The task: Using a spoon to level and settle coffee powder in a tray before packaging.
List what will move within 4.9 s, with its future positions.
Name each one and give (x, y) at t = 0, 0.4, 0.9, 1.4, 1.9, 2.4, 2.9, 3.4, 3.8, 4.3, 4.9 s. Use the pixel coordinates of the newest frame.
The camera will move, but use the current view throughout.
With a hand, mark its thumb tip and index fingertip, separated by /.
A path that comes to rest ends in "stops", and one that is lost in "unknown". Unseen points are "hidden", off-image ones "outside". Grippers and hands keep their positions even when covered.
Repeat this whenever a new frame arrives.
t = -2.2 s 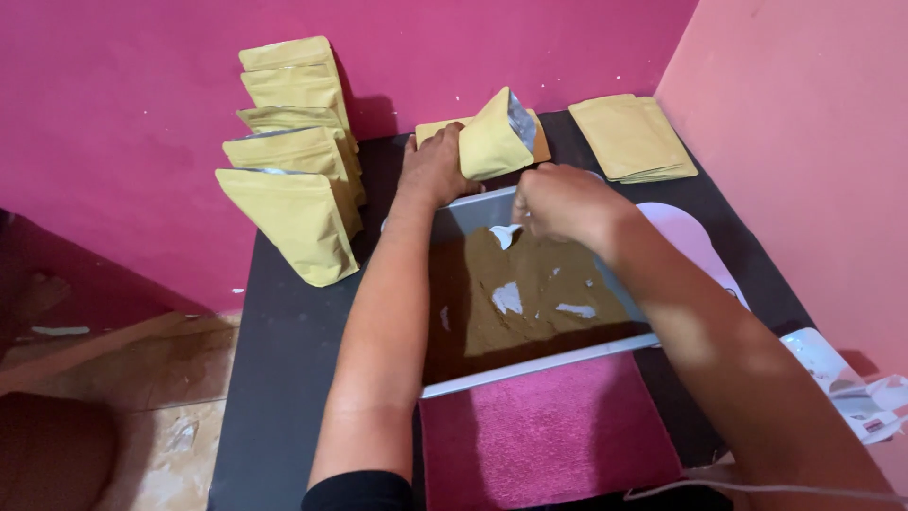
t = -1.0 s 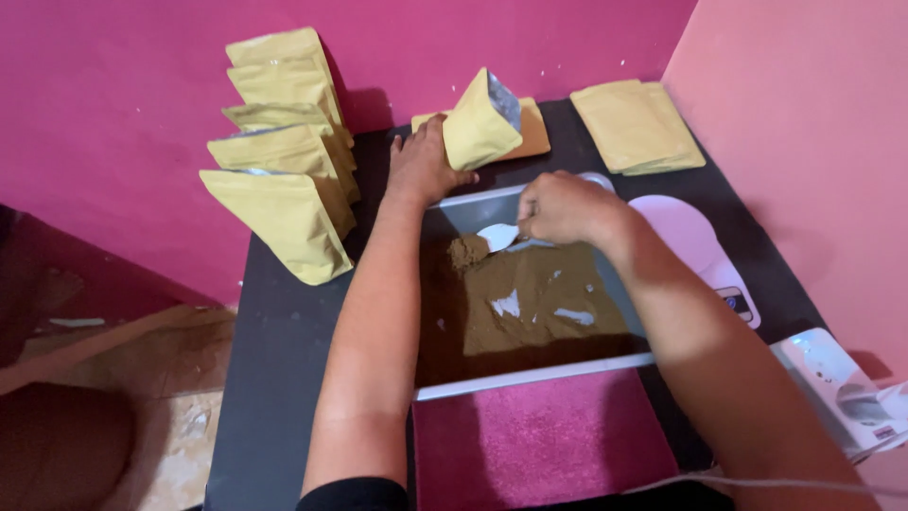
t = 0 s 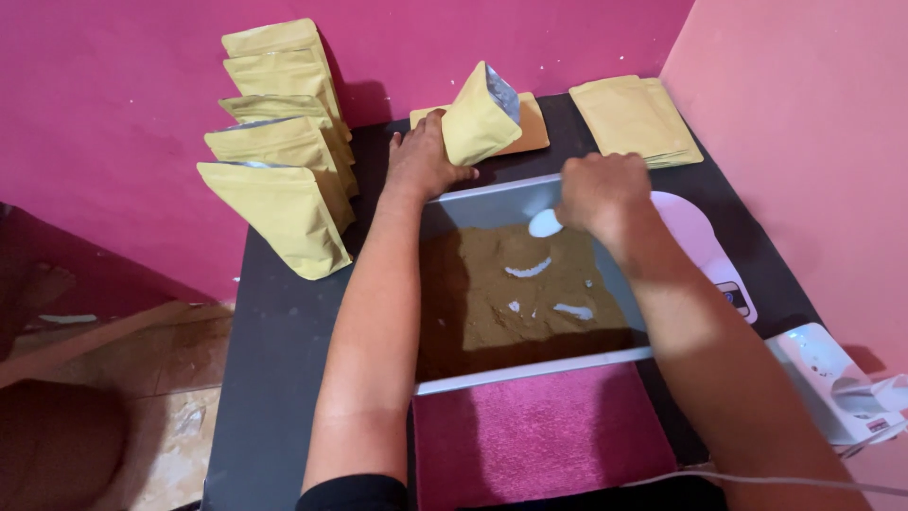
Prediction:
white plastic spoon: (552, 220) (541, 222) (537, 243) (517, 262) (552, 239) (520, 218) (534, 230) (503, 231) (526, 241) (508, 278) (462, 280)
open yellow foil-lined pouch: (480, 119) (478, 116) (480, 143) (489, 147) (460, 102) stops
left hand: (475, 178)/(443, 113) (478, 175)/(440, 109) (482, 196)/(445, 133) (504, 192)/(468, 112) (490, 150)/(435, 85) stops
right hand: (566, 205)/(579, 194) (557, 211)/(564, 198) (552, 235)/(565, 223) (523, 256)/(519, 260) (563, 222)/(572, 213) (537, 212)/(539, 210) (545, 227)/(560, 222) (515, 229)/(516, 225) (548, 241)/(542, 239) (519, 266)/(522, 266) (487, 265)/(482, 270)

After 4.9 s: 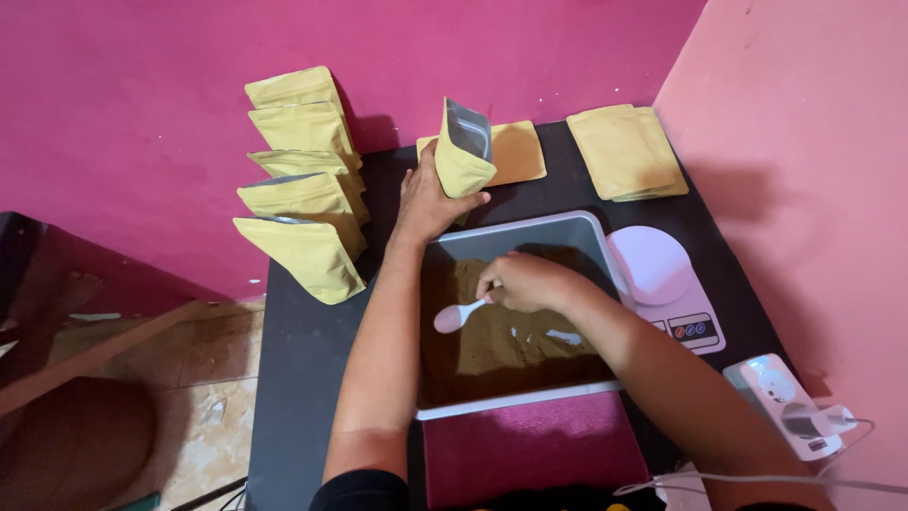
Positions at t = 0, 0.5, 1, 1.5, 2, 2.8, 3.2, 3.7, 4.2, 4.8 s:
white plastic spoon: (464, 311) (491, 267) (555, 263) (522, 268) (473, 280) (544, 253) (519, 338) (524, 295) (519, 322) (510, 273)
right hand: (486, 299)/(482, 301) (510, 259)/(505, 259) (563, 259)/(579, 241) (538, 275)/(542, 269) (479, 275)/(473, 280) (561, 253)/(564, 249) (535, 329)/(526, 331) (537, 283)/(543, 281) (537, 310)/(530, 313) (531, 267)/(528, 270)

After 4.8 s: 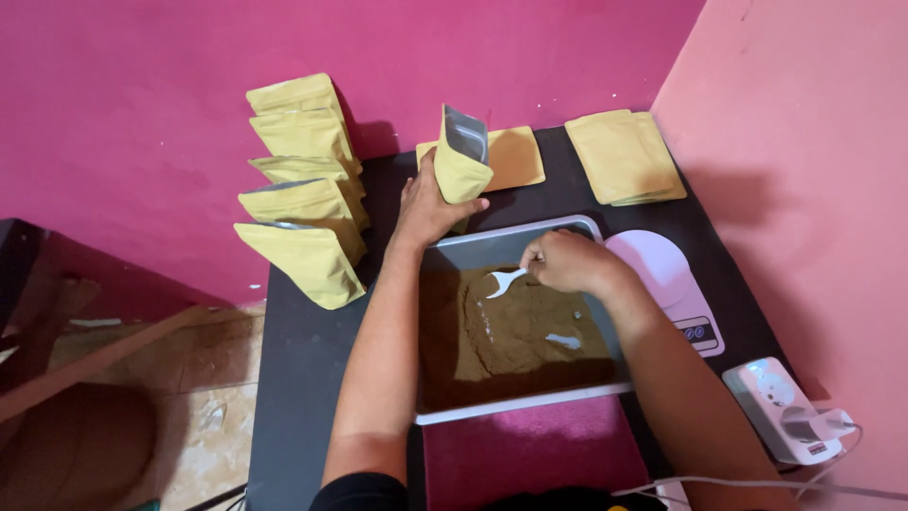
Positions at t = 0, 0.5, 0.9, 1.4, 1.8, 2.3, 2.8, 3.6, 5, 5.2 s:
white plastic spoon: (509, 277) (506, 346) (504, 340) (490, 257) (500, 309) (502, 331) (489, 266) (501, 310) (499, 299) (507, 326)
right hand: (530, 271)/(527, 273) (506, 332)/(506, 324) (503, 317)/(500, 315) (497, 254)/(485, 251) (505, 292)/(499, 298) (502, 307)/(499, 315) (494, 266)/(491, 270) (498, 285)/(492, 290) (502, 279)/(488, 284) (505, 301)/(497, 309)

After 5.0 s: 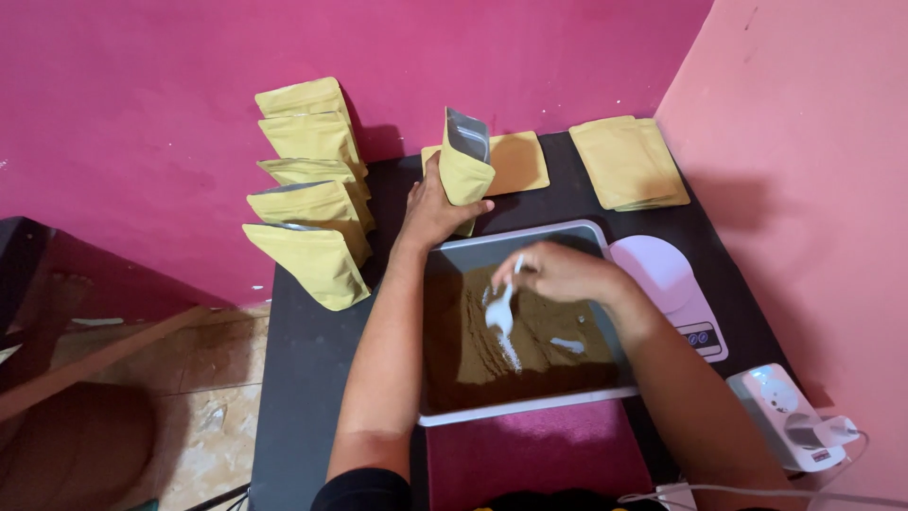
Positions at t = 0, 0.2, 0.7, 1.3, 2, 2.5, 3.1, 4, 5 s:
white plastic spoon: (504, 302) (511, 329) (513, 332) (502, 301) (505, 273) (507, 269) (505, 276) (502, 276) (503, 312)
right hand: (507, 282)/(493, 288) (510, 305)/(501, 312) (510, 306)/(496, 315) (503, 283)/(491, 285) (511, 256)/(498, 255) (509, 258)/(500, 256) (509, 265)/(499, 263) (505, 267)/(497, 267) (505, 289)/(489, 293)

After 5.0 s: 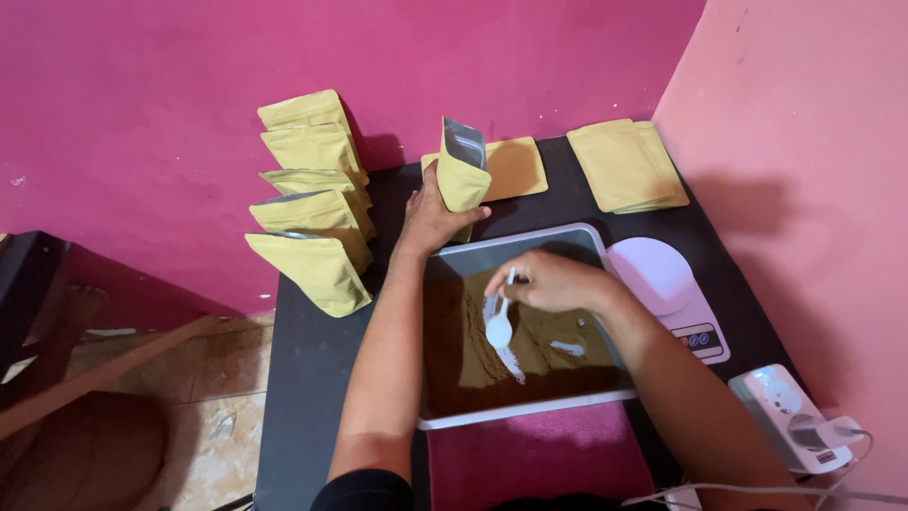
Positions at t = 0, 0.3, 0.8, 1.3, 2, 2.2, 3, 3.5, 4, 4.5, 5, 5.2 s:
white plastic spoon: (501, 317) (500, 284) (497, 290) (501, 323) (500, 271) (496, 301) (499, 276) (510, 333) (508, 334) (501, 266) (507, 303) (509, 317)
right hand: (502, 294)/(487, 297) (503, 273)/(495, 274) (501, 276)/(489, 279) (500, 300)/(487, 305) (503, 261)/(491, 260) (499, 283)/(482, 281) (503, 266)/(487, 268) (501, 305)/(478, 308) (500, 303)/(483, 306) (505, 259)/(488, 255) (508, 272)/(495, 276) (501, 277)/(492, 281)

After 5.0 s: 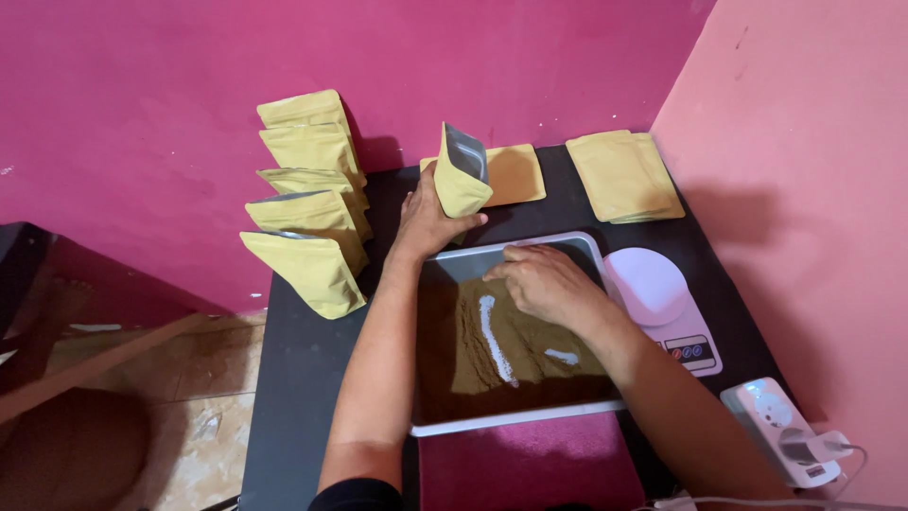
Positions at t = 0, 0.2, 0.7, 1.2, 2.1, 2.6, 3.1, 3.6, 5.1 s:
white plastic spoon: (503, 309) (505, 323) (510, 360) (500, 277) (492, 312) (491, 316) (493, 308) (497, 288) (507, 342)
right hand: (505, 278)/(492, 282) (498, 283)/(488, 286) (494, 342)/(485, 346) (496, 268)/(487, 270) (498, 297)/(479, 298) (495, 296)/(476, 305) (499, 297)/(482, 304) (499, 278)/(489, 282) (502, 319)/(486, 326)

